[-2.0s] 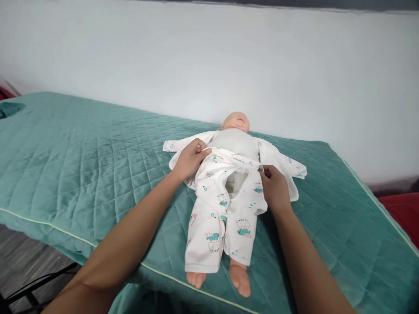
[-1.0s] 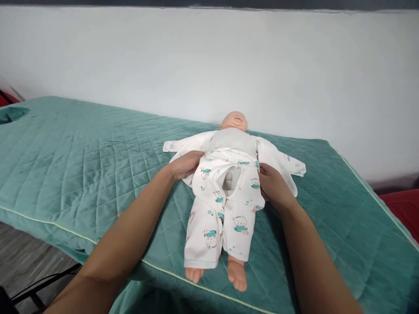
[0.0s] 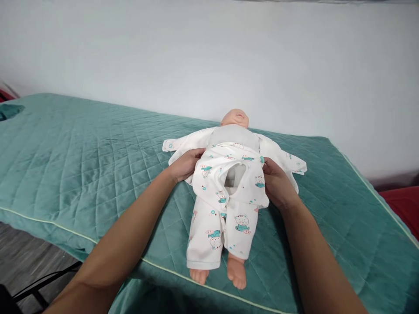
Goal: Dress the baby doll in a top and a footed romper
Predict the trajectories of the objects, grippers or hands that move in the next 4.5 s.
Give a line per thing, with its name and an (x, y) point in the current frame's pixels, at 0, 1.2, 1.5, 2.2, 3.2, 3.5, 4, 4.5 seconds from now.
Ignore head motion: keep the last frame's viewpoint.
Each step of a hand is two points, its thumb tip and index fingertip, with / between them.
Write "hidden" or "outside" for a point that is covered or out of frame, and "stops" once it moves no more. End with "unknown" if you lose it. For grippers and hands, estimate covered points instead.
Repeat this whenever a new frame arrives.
left hand: (212, 162)/(217, 155) (206, 152)/(209, 145) (209, 147)/(214, 147) (213, 139)/(212, 143) (230, 134)/(226, 137) (226, 130)/(220, 132) (216, 139)/(213, 140) (207, 148)/(207, 150)
right hand: (252, 171)/(253, 163) (261, 160)/(257, 157) (260, 159)/(256, 158) (252, 150)/(252, 154) (244, 144)/(249, 152) (241, 133)/(246, 143) (250, 147)/(253, 147) (253, 155)/(261, 167)

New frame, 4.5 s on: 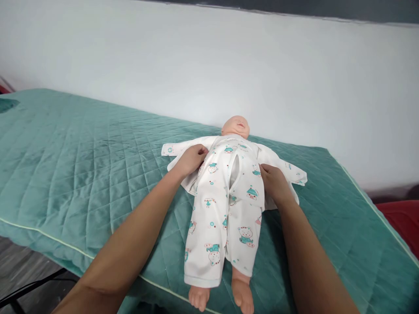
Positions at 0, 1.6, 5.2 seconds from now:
right hand: (255, 164)/(263, 178) (253, 171)/(249, 165) (254, 169)/(254, 172)

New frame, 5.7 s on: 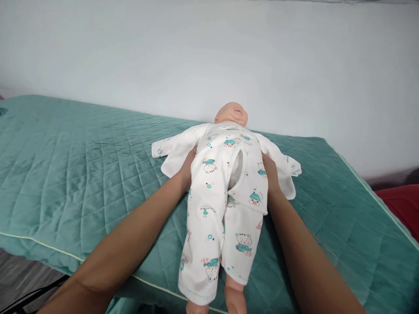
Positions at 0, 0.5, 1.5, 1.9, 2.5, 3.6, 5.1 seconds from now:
baby doll: (229, 150) (228, 152) (226, 162) stops
white printed baby pants: (225, 201) (228, 197) (228, 199) (226, 198) (227, 194) (226, 201) (226, 212)
right hand: (248, 160)/(247, 160) (255, 153)/(256, 150) (243, 141)/(244, 144) (241, 136)/(242, 145) (242, 134)/(244, 137) (245, 256)/(249, 238) (261, 226)/(256, 219)

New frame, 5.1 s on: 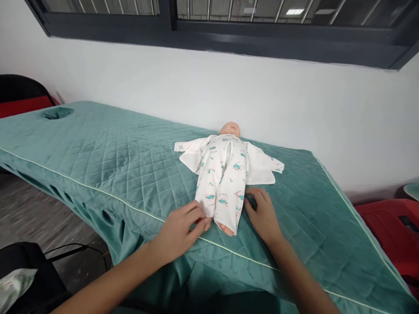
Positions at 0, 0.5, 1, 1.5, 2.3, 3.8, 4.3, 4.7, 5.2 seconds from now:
white printed baby pants: (223, 181) (224, 182) (225, 176) (223, 179) (219, 192) stops
left hand: (205, 214)/(206, 221) (209, 181)/(215, 178) (214, 175)/(216, 171) (204, 181)/(209, 183) (212, 143)/(211, 146) (230, 129)/(230, 132) (230, 133)/(231, 134) (233, 134)/(231, 133) (231, 137)/(229, 132)
right hand: (247, 198)/(244, 195) (238, 185)/(236, 184) (235, 183)/(234, 181) (241, 193)/(236, 192) (257, 156)/(264, 159) (236, 131)/(232, 132) (232, 135)/(231, 134) (231, 138)/(230, 136) (232, 139)/(231, 136)

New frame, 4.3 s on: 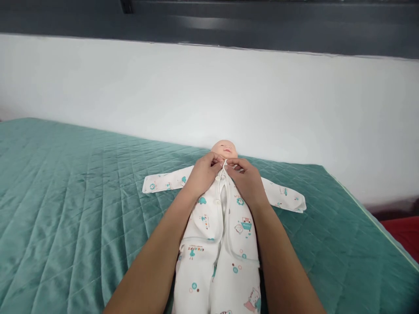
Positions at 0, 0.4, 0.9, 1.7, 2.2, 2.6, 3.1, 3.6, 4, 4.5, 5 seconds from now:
left hand: (223, 162)/(225, 163) (227, 164)/(224, 161) (224, 168)/(221, 160) (221, 169)/(229, 164) (217, 166)/(227, 164) (213, 169)/(219, 166) (217, 186)/(220, 186) (224, 182)/(222, 188) (218, 179)/(218, 182) (224, 181)/(223, 184) (224, 186)/(223, 190)
right hand: (227, 165)/(225, 163) (225, 169)/(224, 166) (226, 171)/(225, 164) (231, 169)/(229, 168) (236, 170)/(224, 167) (223, 177)/(220, 164) (225, 191)/(232, 187) (231, 188)/(228, 188) (230, 184)/(226, 181) (226, 185)/(225, 181) (219, 193)/(228, 184)

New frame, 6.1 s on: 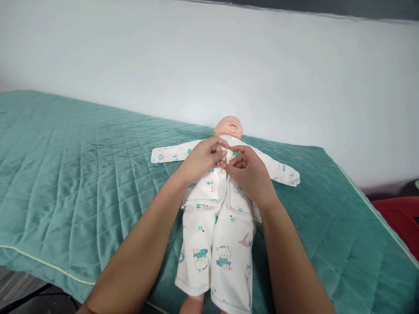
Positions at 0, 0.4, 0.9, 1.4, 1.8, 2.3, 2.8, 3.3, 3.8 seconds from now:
left hand: (226, 153)/(231, 149) (223, 156)/(224, 159) (227, 178)/(223, 175) (226, 170)/(223, 172) (223, 174)/(221, 176) (234, 171)/(226, 174) (232, 171)/(225, 174) (223, 177)/(226, 175) (217, 178)/(228, 169)
right hand: (223, 164)/(228, 151) (223, 165)/(235, 160) (227, 178)/(237, 188) (229, 162)/(235, 177) (223, 164)/(227, 178) (229, 164)/(231, 179) (233, 161)/(233, 174) stops

